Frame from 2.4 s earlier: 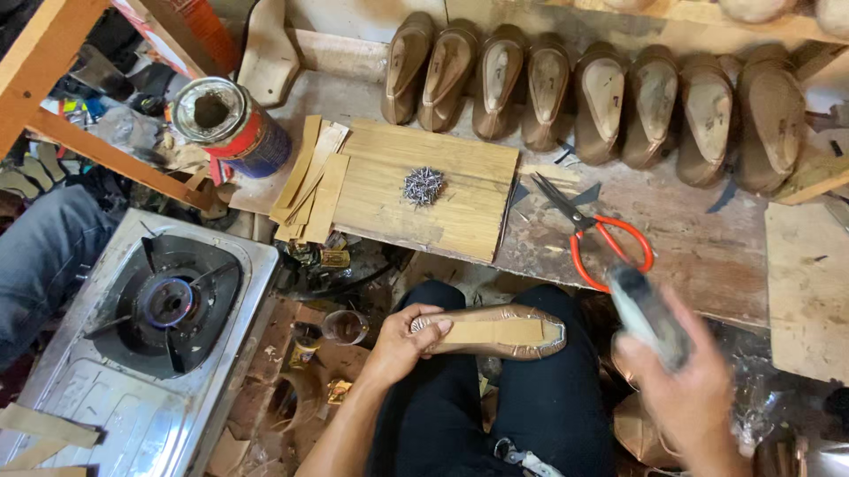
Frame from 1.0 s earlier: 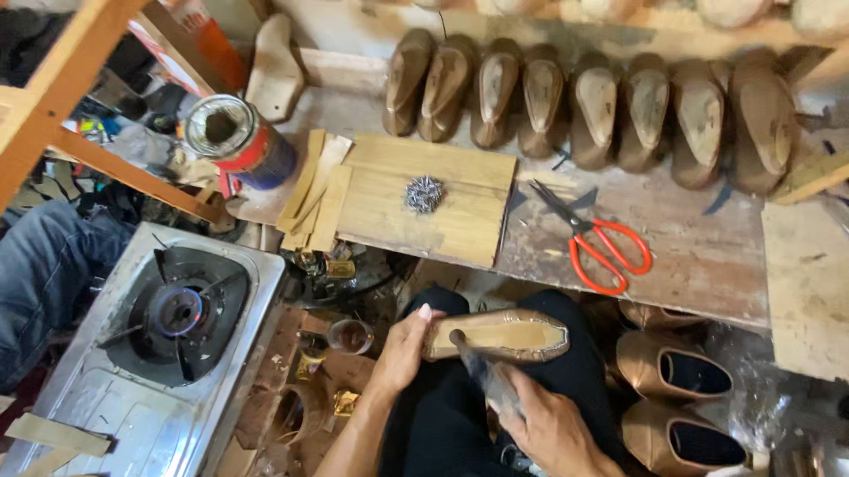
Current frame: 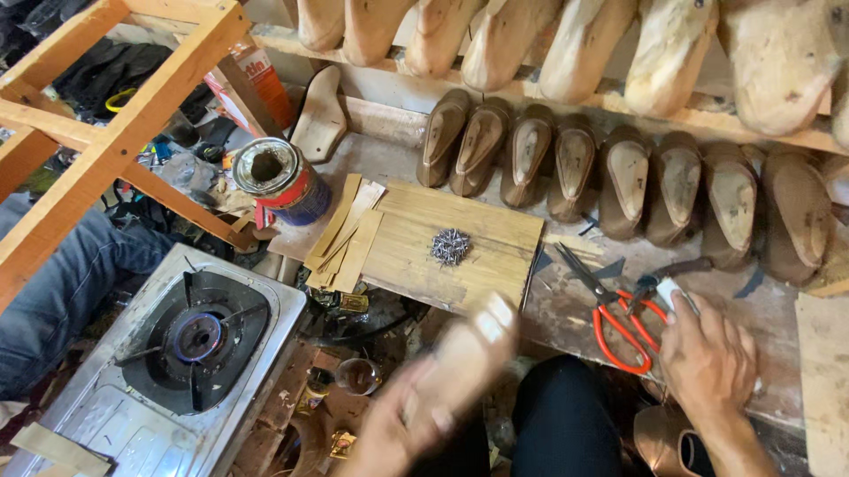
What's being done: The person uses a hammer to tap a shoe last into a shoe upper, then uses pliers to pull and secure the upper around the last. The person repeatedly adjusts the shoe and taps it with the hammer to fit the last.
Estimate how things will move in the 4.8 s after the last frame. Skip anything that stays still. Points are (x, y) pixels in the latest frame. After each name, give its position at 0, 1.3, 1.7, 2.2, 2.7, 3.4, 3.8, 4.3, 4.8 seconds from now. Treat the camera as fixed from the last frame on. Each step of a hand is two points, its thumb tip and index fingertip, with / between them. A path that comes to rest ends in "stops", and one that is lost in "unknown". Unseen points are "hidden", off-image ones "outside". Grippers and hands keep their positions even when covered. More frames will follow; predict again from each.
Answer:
bronze shoe on last with tan sole strip: (464, 364) (399, 130) stops
pale wooden shoe last: (320, 118) (316, 119) (326, 109) (380, 303) (207, 284) (179, 372) (459, 347) (481, 414) (495, 429)
bronze leather shoe upper: hidden hidden hidden outside outside outside outside outside (40, 280)
left hand: (443, 406)/(424, 353) (337, 125)/(312, 82) (366, 94)/(302, 81) (378, 352)/(379, 305) (195, 302)/(178, 299) (155, 408)/(137, 400) (433, 417)/(415, 387) (117, 329)/(78, 306) (100, 349)/(60, 337)
right hand: (673, 320)/(677, 296) (696, 363)/(699, 331) (684, 363)/(689, 335) (670, 307)/(673, 285) (651, 280)/(654, 261) (659, 290)/(666, 272) (474, 439)/(501, 365) (529, 438)/(495, 393) (589, 453)/(588, 424)

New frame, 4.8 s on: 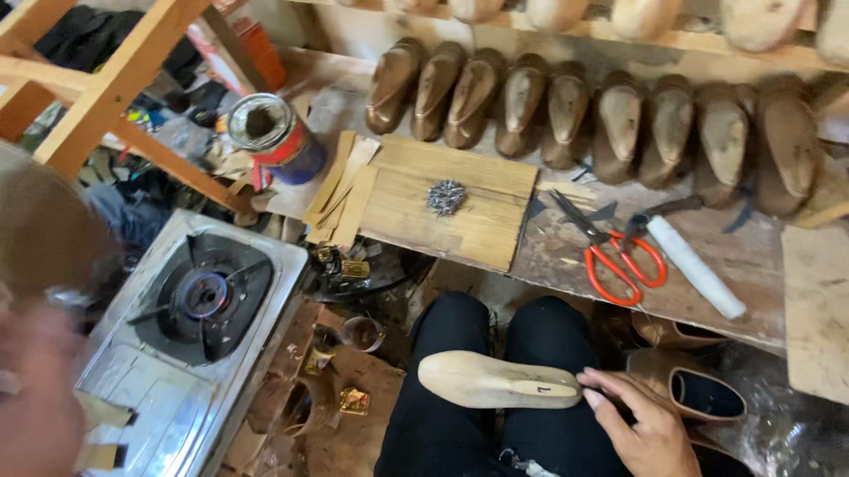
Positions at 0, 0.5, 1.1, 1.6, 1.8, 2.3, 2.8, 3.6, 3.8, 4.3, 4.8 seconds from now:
pale wooden shoe last: (497, 380) (515, 384) (524, 381) (518, 386) (517, 386) (515, 387) (516, 385) (524, 403) (527, 407) (524, 407) (554, 363)
bronze leather shoe upper: (40, 232) (506, 394) (495, 386) (496, 387) (498, 388) (497, 389) (497, 387) (508, 395) (510, 398) (507, 399) (526, 374)
left hand: (107, 307)/(67, 294) (538, 443)/(547, 421) (423, 371)/(431, 361) (427, 369)/(428, 369) (429, 369)/(426, 373) (427, 368)/(423, 376) (424, 362)/(421, 373) (423, 376)/(424, 377) (425, 380)/(426, 382) (416, 376)/(418, 379) (449, 364)/(448, 371)
right hand: (588, 398)/(586, 371) (556, 457)/(579, 411) (591, 422)/(583, 404) (579, 413)/(584, 377) (583, 409)/(588, 377) (583, 411)/(586, 380) (581, 409)/(581, 381) (600, 428)/(592, 393) (608, 432)/(599, 396) (608, 443)/(599, 406) (501, 433)/(508, 401)

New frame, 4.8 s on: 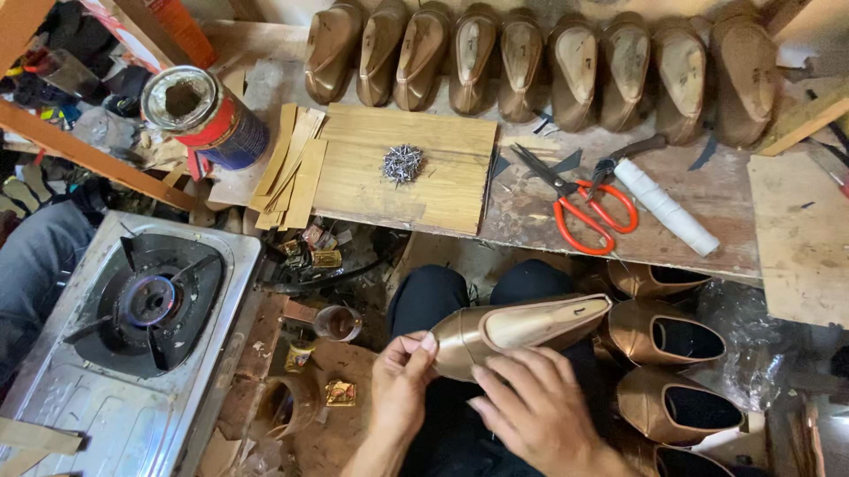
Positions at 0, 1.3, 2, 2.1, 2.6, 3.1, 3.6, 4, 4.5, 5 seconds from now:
pale wooden shoe last: (531, 326) (485, 372) (551, 401) (552, 405) (539, 396) (527, 388) (515, 380) (527, 381) (510, 374) (500, 378)
bronze leather shoe upper: (501, 339) (483, 373) (557, 398) (558, 401) (586, 432) (548, 362) (512, 377) (526, 374) (508, 373) (497, 378)
lasting pliers with white-wrapped grips: hidden (545, 445) (619, 442) (625, 443) (683, 474) (598, 390) (555, 371) (559, 383) (550, 391) (530, 375)
left hand: (427, 342)/(427, 350) (470, 343)/(467, 317) (556, 416)/(554, 367) (561, 424)/(560, 372) (586, 461)/(589, 399) (554, 377)/(553, 335) (509, 335)/(520, 294) (516, 340)/(534, 309) (516, 321)/(521, 317) (497, 324)/(502, 320)
right hand: (483, 404)/(486, 369) (561, 461)/(556, 417) outside outside (669, 470)/outside (583, 397)/(605, 413) (547, 362)/(561, 368) (547, 369)/(562, 376) (544, 378)/(555, 380) (528, 375)/(541, 375)

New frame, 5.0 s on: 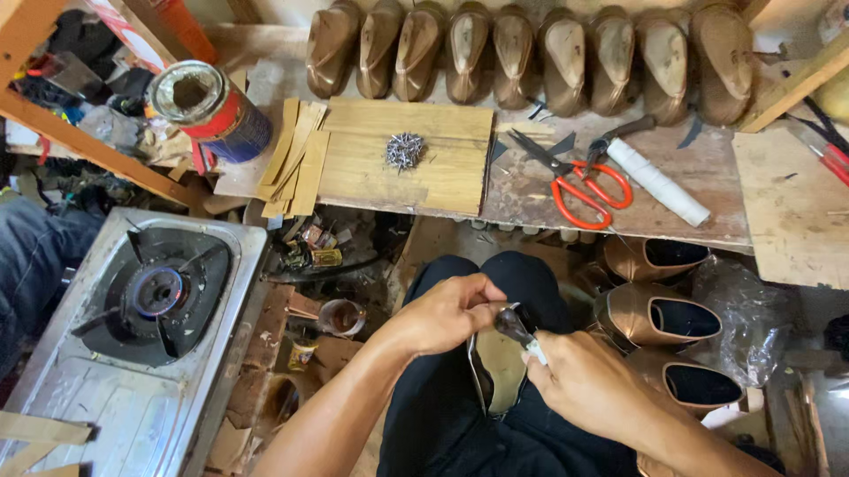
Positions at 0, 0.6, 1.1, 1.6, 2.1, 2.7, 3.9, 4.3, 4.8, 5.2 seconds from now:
pale wooden shoe last: (500, 364) (499, 366) (499, 355) (499, 347) (497, 302) (487, 307) (492, 411) (510, 436) (518, 451) (531, 436)
bronze leather shoe upper: (497, 364) (496, 364) (497, 352) (499, 347) (518, 306) (476, 316) (485, 378) (507, 400) (514, 410) (518, 399)
lasting pliers with white-wrapped grips: (529, 343) (500, 321) (507, 329) (537, 381) (538, 441) (538, 441) (538, 441) hidden hidden hidden
left hand: (496, 312)/(501, 308) (483, 329)/(498, 281) (483, 323)/(493, 276) (486, 325)/(491, 279) (442, 256)/(430, 207) (431, 301)/(442, 281) (455, 390)/(470, 345) (467, 402)/(463, 392) (459, 410)/(495, 390) (472, 395)/(506, 363)
right hand: (528, 361)/(540, 361) (510, 332)/(524, 331) (520, 351)/(532, 353) (546, 392)/(550, 383) (583, 349)/(568, 326) (542, 368)/(546, 321) (558, 385)/(540, 366) (558, 404)/(558, 397) (569, 413)/(569, 410) (553, 379)/(538, 361)

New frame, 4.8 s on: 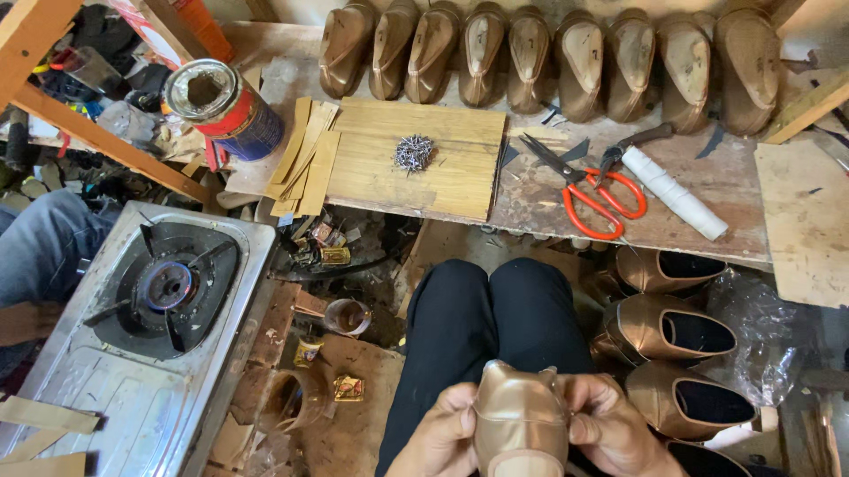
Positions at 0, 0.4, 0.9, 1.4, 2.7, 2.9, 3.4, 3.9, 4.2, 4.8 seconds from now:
pale wooden shoe last: (524, 464) (538, 449) (493, 319) (494, 328) (487, 324) (487, 324) (483, 321) (491, 322) (468, 317) (496, 297)
bronze leather shoe upper: (521, 421) (526, 410) (493, 319) (494, 325) (492, 319) (491, 319) (489, 318) (495, 318) (488, 325) (496, 292)
lasting pliers with white-wrapped grips: hidden hidden (546, 447) (585, 370) (582, 334) (648, 325) (573, 331) (611, 346) (627, 351) (536, 387)
left hand: (465, 419)/(503, 400) (479, 405)/(515, 374) (535, 357)/(526, 308) (535, 360)/(525, 322) (533, 353)/(523, 329) (531, 355)/(519, 330) (532, 358)/(518, 331) (532, 359)/(517, 332) (550, 355)/(542, 309) (448, 318)/(434, 299)
right hand: (579, 427)/(579, 424) (562, 391)/(547, 371) (552, 461)/(534, 416) (595, 404)/(577, 363) (575, 359)/(582, 357) (629, 321)/(617, 320) (563, 352)/(566, 359) (585, 351)/(590, 350) (604, 352)/(624, 321) (523, 400)/(511, 370)

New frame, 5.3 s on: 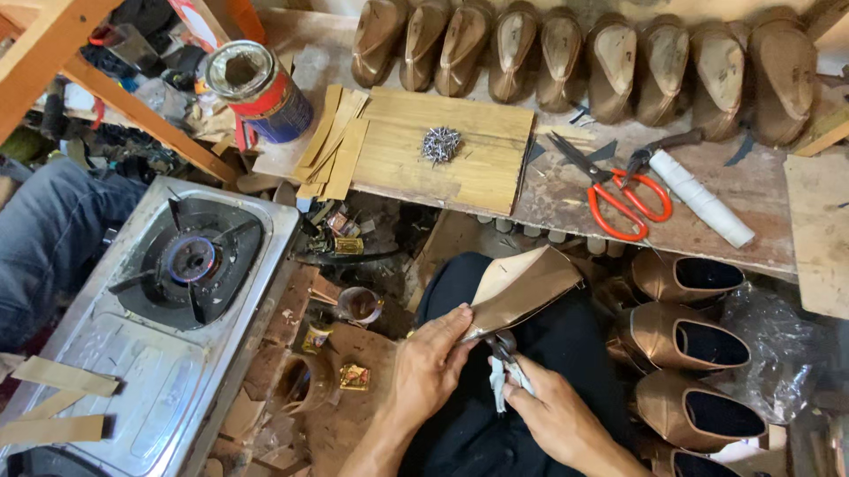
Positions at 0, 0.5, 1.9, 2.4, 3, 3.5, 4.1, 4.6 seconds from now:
pale wooden shoe last: (508, 280) (523, 289) (507, 273) (502, 268) (509, 274) (517, 277) (516, 282) (521, 302)
bronze leather shoe upper: (523, 295) (535, 305) (524, 287) (517, 286) (514, 285) (516, 281) (518, 302) (503, 300)
lasting pliers with white-wrapped grips: (507, 370) (531, 384) (527, 347) (517, 338) (555, 347) (510, 325) (639, 322) (592, 358)
left hand: (469, 345)/(468, 312) (480, 361)/(487, 333) (479, 329)/(483, 297) (474, 305)/(475, 286) (469, 312)/(471, 284) (464, 311)/(470, 272) (456, 336)/(465, 297) (439, 295)/(433, 256)
right hand: (508, 386)/(503, 377) (532, 403)/(525, 364) (530, 362)/(520, 337) (521, 353)/(525, 344) (526, 341)/(524, 330) (507, 338)/(513, 333) (623, 291)/(608, 284) (560, 353)/(580, 316)

